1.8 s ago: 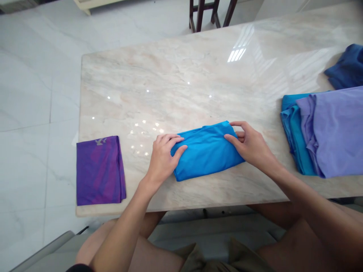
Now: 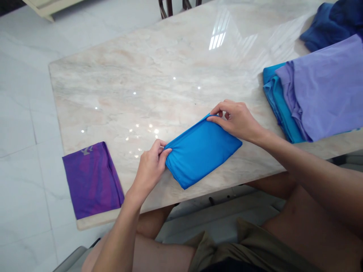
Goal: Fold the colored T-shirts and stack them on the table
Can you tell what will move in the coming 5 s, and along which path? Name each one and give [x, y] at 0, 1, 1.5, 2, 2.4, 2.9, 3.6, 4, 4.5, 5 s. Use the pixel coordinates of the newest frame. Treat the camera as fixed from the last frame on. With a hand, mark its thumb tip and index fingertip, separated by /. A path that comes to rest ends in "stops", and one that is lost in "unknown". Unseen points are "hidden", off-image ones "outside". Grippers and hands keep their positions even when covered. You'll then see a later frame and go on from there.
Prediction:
bright blue T-shirt: [201, 152] [198, 154] [193, 146] [194, 147] [207, 161] [209, 160] [210, 160] [207, 160] stops
left hand: [170, 148]/[168, 151] [170, 151]/[171, 151] [191, 159]/[190, 138] [180, 160]/[173, 147] [177, 151]/[173, 147] [194, 145]/[192, 145] [193, 149]/[188, 147] [190, 178]/[187, 177] [210, 164]/[210, 152] [205, 175]/[207, 156]
right hand: [206, 118]/[210, 119] [204, 125]/[207, 124] [197, 145]/[183, 135] [203, 129]/[193, 111] [232, 121]/[228, 117] [232, 125]/[233, 130] [209, 153]/[194, 139] [204, 145]/[191, 130] [221, 124]/[209, 115] [238, 125]/[226, 116]

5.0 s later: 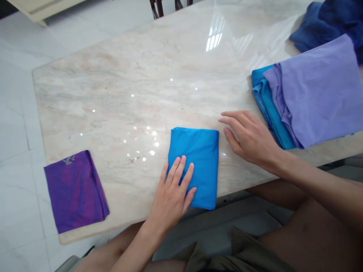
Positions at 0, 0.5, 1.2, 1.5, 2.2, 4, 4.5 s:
bright blue T-shirt: [194, 168] [194, 168] [189, 171] [210, 184] outside hidden [323, 102]
purple T-shirt with pink-striped sleeve: [76, 191] [76, 191] [76, 191] [76, 191] [76, 191] [86, 186] [192, 152]
left hand: [192, 185]/[194, 165] [158, 195]/[158, 197] [128, 225]/[132, 215] [138, 217]/[141, 206] [173, 189]/[173, 185] [90, 193]/[100, 183] [135, 158]/[139, 160]
right hand: [225, 132]/[213, 123] [231, 138]/[228, 134] [199, 191]/[208, 197] [221, 206]/[239, 197] unknown

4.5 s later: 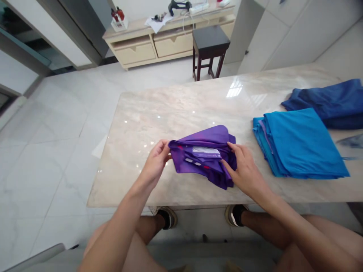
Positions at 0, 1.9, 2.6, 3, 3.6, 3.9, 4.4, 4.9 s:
purple T-shirt with pink-striped sleeve: [204, 155] hidden [194, 186] [215, 184] [209, 190] [209, 201] [225, 248] outside

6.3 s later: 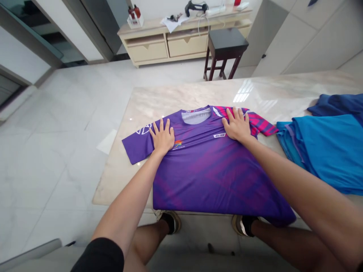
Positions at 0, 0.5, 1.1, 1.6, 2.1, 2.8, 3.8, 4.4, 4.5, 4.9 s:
purple T-shirt with pink-striped sleeve: [205, 162] [205, 158] [202, 161] [205, 165] [202, 164] [200, 166] [198, 170] [205, 169] stops
left hand: [172, 128]/[168, 119] [176, 127]/[170, 116] [174, 176]/[170, 159] [172, 163]/[169, 159] [172, 151]/[172, 148] [213, 201]/[214, 179] [212, 194]/[212, 199] [161, 147]/[163, 147] [148, 144]/[150, 142] [134, 145]/[128, 148]
right hand: [223, 119]/[227, 109] [221, 125]/[222, 112] [228, 172]/[232, 155] [278, 138]/[269, 135] [264, 123]/[267, 122] [281, 129]/[295, 128] [235, 119]/[239, 120] [258, 146]/[250, 144] [256, 146]/[249, 145] [247, 146]/[244, 146]

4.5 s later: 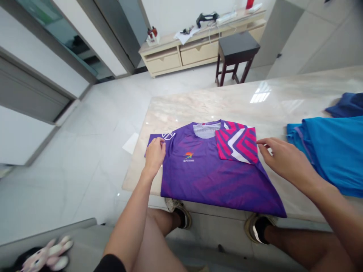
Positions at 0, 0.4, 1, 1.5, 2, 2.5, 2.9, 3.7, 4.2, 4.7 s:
left hand: [163, 144]/[164, 143] [151, 145]/[147, 148] [161, 138]/[160, 139] [198, 139]/[197, 137] [180, 141]/[176, 138] [190, 144]/[190, 142] [196, 136]/[197, 136] [204, 160]/[204, 157] [182, 136]/[182, 134] [179, 135]/[179, 133]
right hand: [258, 147]/[253, 146] [249, 147]/[247, 147] [250, 146]/[247, 147] [258, 151]/[255, 152] [249, 151]/[248, 153] [238, 151]/[237, 152] [236, 150]/[236, 151] [223, 156]/[223, 158] [226, 154]/[226, 155] [230, 152]/[229, 153]

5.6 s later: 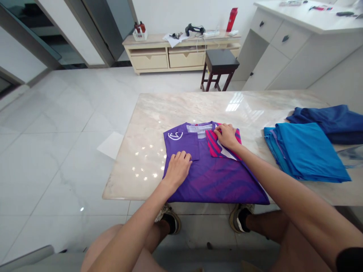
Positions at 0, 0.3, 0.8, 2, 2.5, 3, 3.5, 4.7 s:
purple T-shirt with pink-striped sleeve: [206, 164] [206, 164] [205, 162] [212, 143] [212, 141] [209, 153] stops
left hand: [189, 161]/[190, 160] [169, 135]/[169, 131] [174, 128]/[172, 126] [181, 158]/[186, 158] [184, 167]/[185, 166] [187, 164]/[186, 165] [244, 172]/[243, 172] [213, 159]/[213, 161]
right hand: [215, 130]/[215, 133] [223, 125]/[225, 122] [226, 124]/[229, 123] [252, 151]/[247, 153] [251, 158]/[245, 156] [266, 151]/[261, 153] [257, 153]/[258, 157] [260, 166]/[258, 161]

